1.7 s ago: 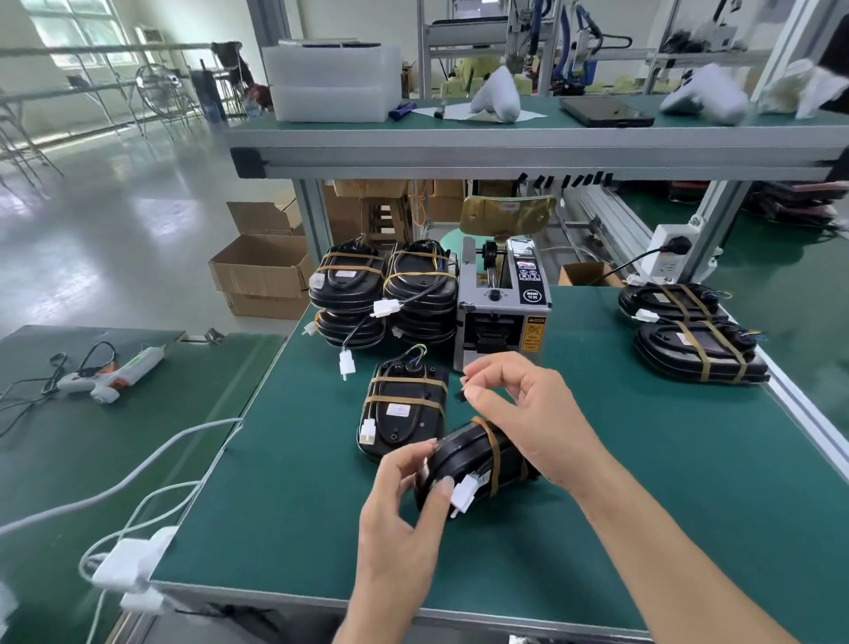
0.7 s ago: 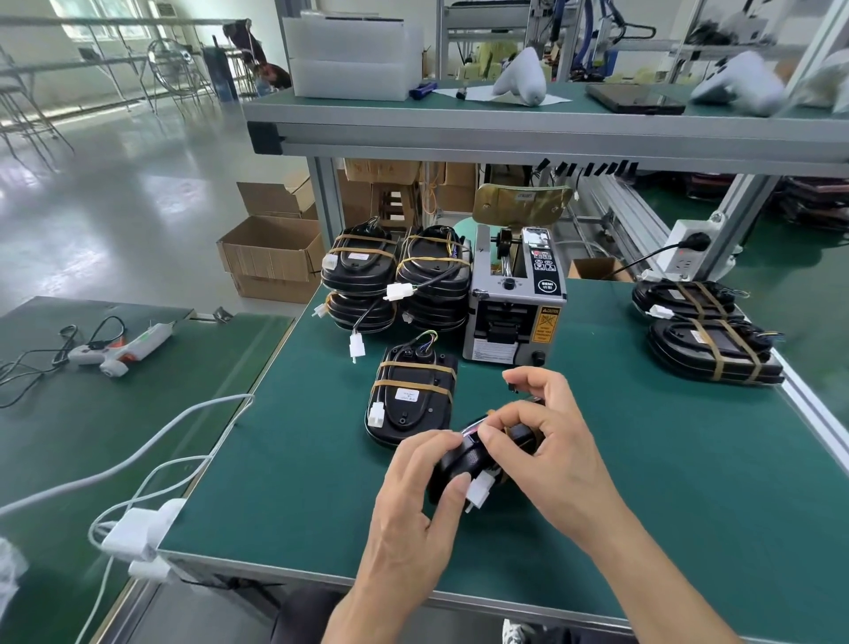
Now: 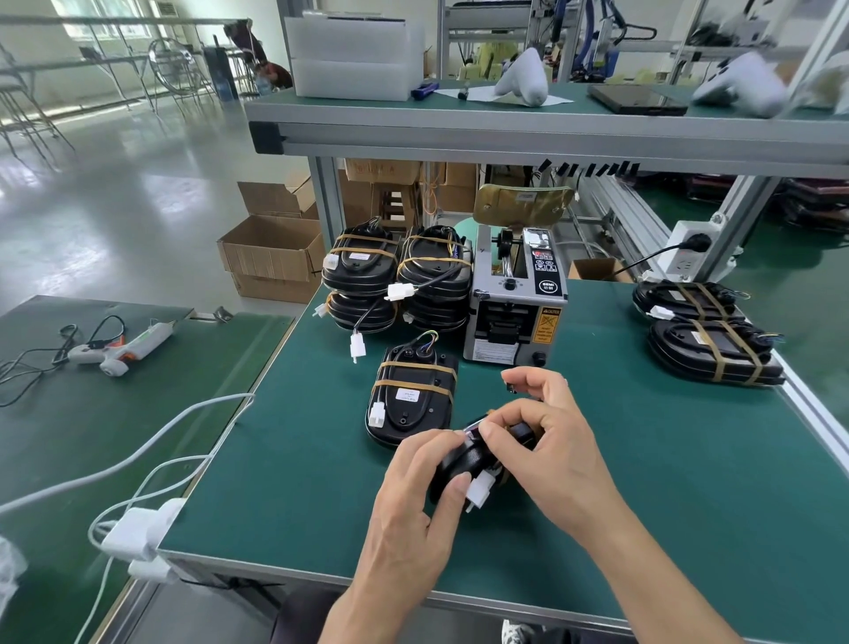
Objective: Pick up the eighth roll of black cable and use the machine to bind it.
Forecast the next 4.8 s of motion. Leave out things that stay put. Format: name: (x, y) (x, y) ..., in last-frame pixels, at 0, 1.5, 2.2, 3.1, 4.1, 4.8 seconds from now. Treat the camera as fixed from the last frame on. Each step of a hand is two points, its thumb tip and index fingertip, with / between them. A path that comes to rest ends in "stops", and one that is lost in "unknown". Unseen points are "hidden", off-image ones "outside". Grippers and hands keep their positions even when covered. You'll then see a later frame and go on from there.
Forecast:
left hand: (459, 471)/(462, 433) (456, 469)/(469, 425) (462, 471)/(481, 420) (450, 438)/(473, 421) (458, 407)/(474, 411) (465, 420)/(482, 426)
right hand: (483, 424)/(484, 435) (483, 426)/(478, 434) (504, 415)/(490, 410) (522, 385)/(530, 338) (495, 411)/(483, 383) (481, 418)/(484, 429)

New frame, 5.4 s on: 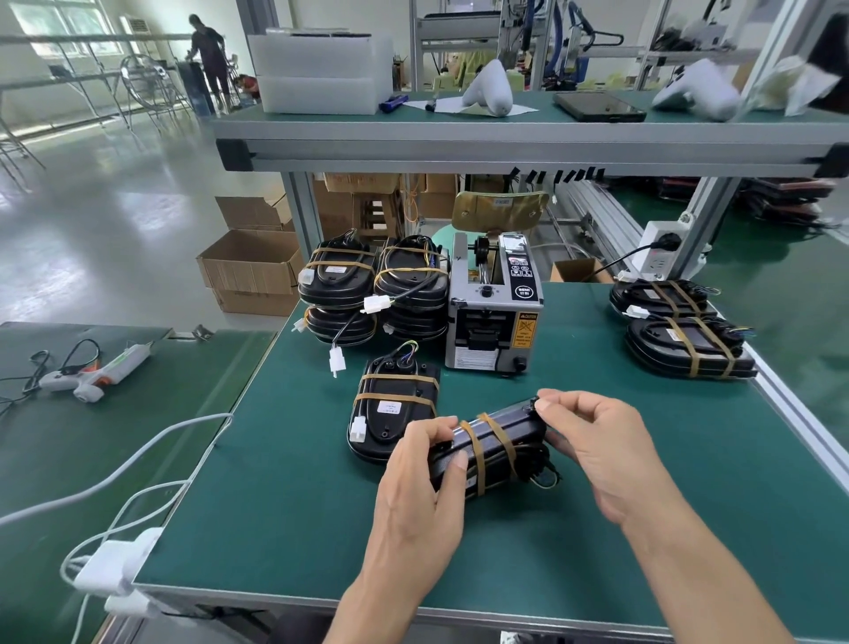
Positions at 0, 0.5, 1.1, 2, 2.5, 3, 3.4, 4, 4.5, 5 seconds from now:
left hand: (456, 458)/(457, 432) (467, 464)/(468, 438) (473, 469)/(472, 444) (473, 470)/(473, 448) (472, 471)/(471, 446) (471, 469)/(470, 439) (468, 473)/(465, 438) (475, 483)/(477, 449) (484, 488)/(484, 452) (484, 494)/(480, 452)
right hand: (535, 407)/(535, 412) (540, 411)/(537, 413) (546, 418)/(544, 432) (549, 411)/(550, 422) (526, 409)/(525, 401) (551, 395)/(519, 401) (530, 404)/(508, 409) (551, 401)/(513, 404) (559, 401)/(529, 400) (540, 428)/(525, 426)

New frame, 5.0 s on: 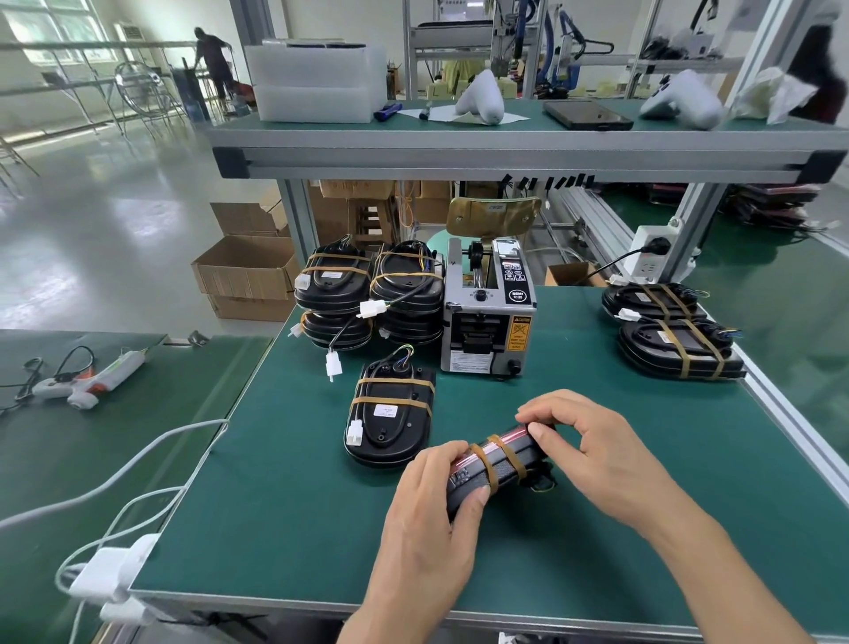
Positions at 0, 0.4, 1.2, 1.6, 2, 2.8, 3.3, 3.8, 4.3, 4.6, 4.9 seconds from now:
left hand: (479, 494)/(475, 453) (476, 490)/(474, 450) (474, 484)/(473, 448) (474, 480)/(473, 446) (475, 481)/(474, 447) (470, 478)/(474, 445) (472, 477)/(474, 442) (472, 478)/(471, 445) (471, 479)/(476, 449) (467, 482)/(471, 445) (467, 496)/(447, 427)
right hand: (534, 429)/(519, 427) (532, 423)/(529, 423) (534, 419)/(528, 423) (547, 410)/(536, 411) (543, 417)/(542, 424) (540, 415)/(541, 423) (538, 416)/(541, 418) (526, 413)/(515, 402) (557, 397)/(528, 396) (527, 408)/(513, 412) (485, 408)/(493, 418)

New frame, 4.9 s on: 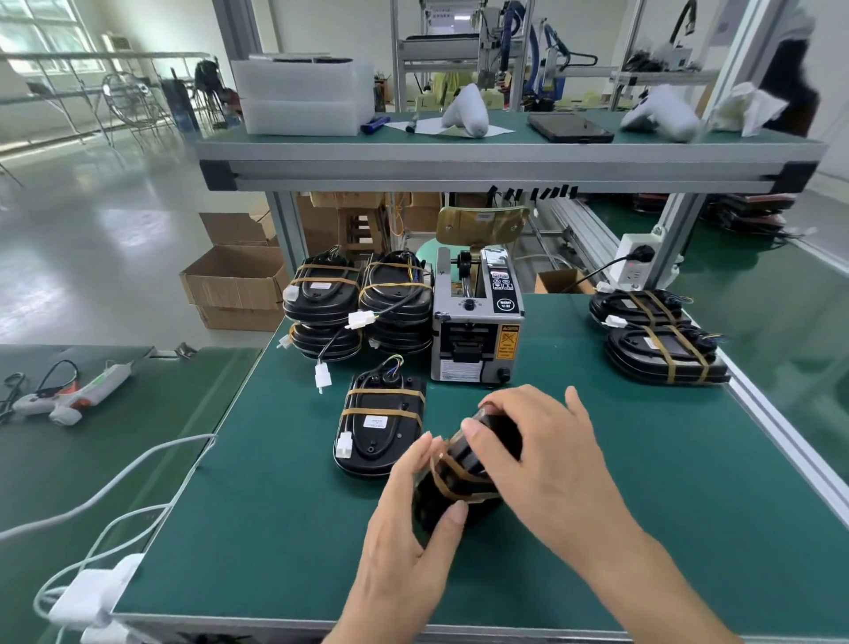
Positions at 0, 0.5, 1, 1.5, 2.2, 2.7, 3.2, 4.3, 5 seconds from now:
black banded cable unit: (470, 475) (433, 477) (448, 468) stops
left hand: (457, 508)/(436, 438) (434, 486)/(414, 427) (444, 500)/(409, 431) (446, 513)/(412, 444) (454, 513)/(420, 445) (450, 504)/(417, 438) (445, 504)/(413, 438) (445, 505)/(414, 441) (445, 505)/(417, 443)
right hand: (473, 419)/(482, 428) (398, 443)/(417, 437) (487, 361)/(479, 369) (486, 345)/(474, 348) (471, 344)/(474, 348) (473, 336)/(480, 344) (507, 381)/(507, 384) (470, 423)/(472, 434) (472, 428)/(472, 434)

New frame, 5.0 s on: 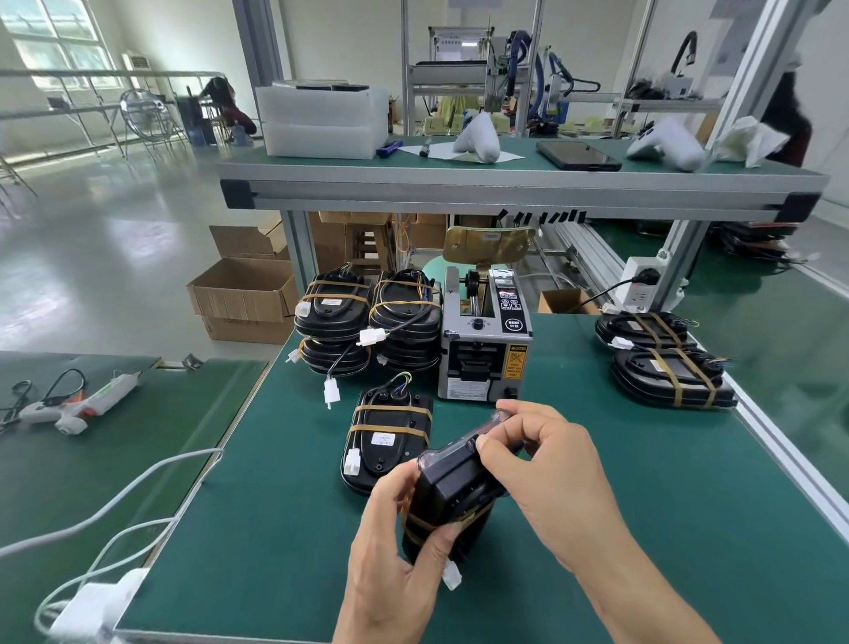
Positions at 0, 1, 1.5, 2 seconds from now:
black banded cable unit: (456, 491) (463, 494) (459, 495) (312, 493)
left hand: (455, 527)/(429, 462) (458, 522)/(429, 457) (451, 546)/(430, 476) (259, 492)/(258, 471)
right hand: (483, 448)/(483, 455) (484, 435)/(494, 405) (496, 424)/(498, 401) (541, 518)/(532, 500)

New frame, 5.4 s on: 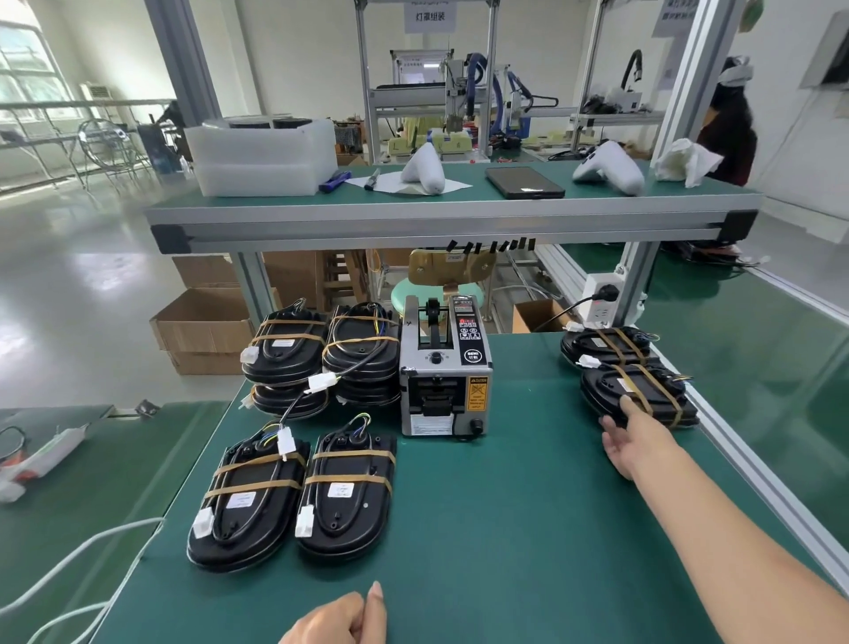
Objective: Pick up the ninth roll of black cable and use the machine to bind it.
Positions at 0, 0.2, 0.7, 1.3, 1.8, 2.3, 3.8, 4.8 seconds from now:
black banded cable unit: hidden (637, 412) (513, 471) (473, 503) (452, 547) (437, 569) (429, 597) (428, 598)

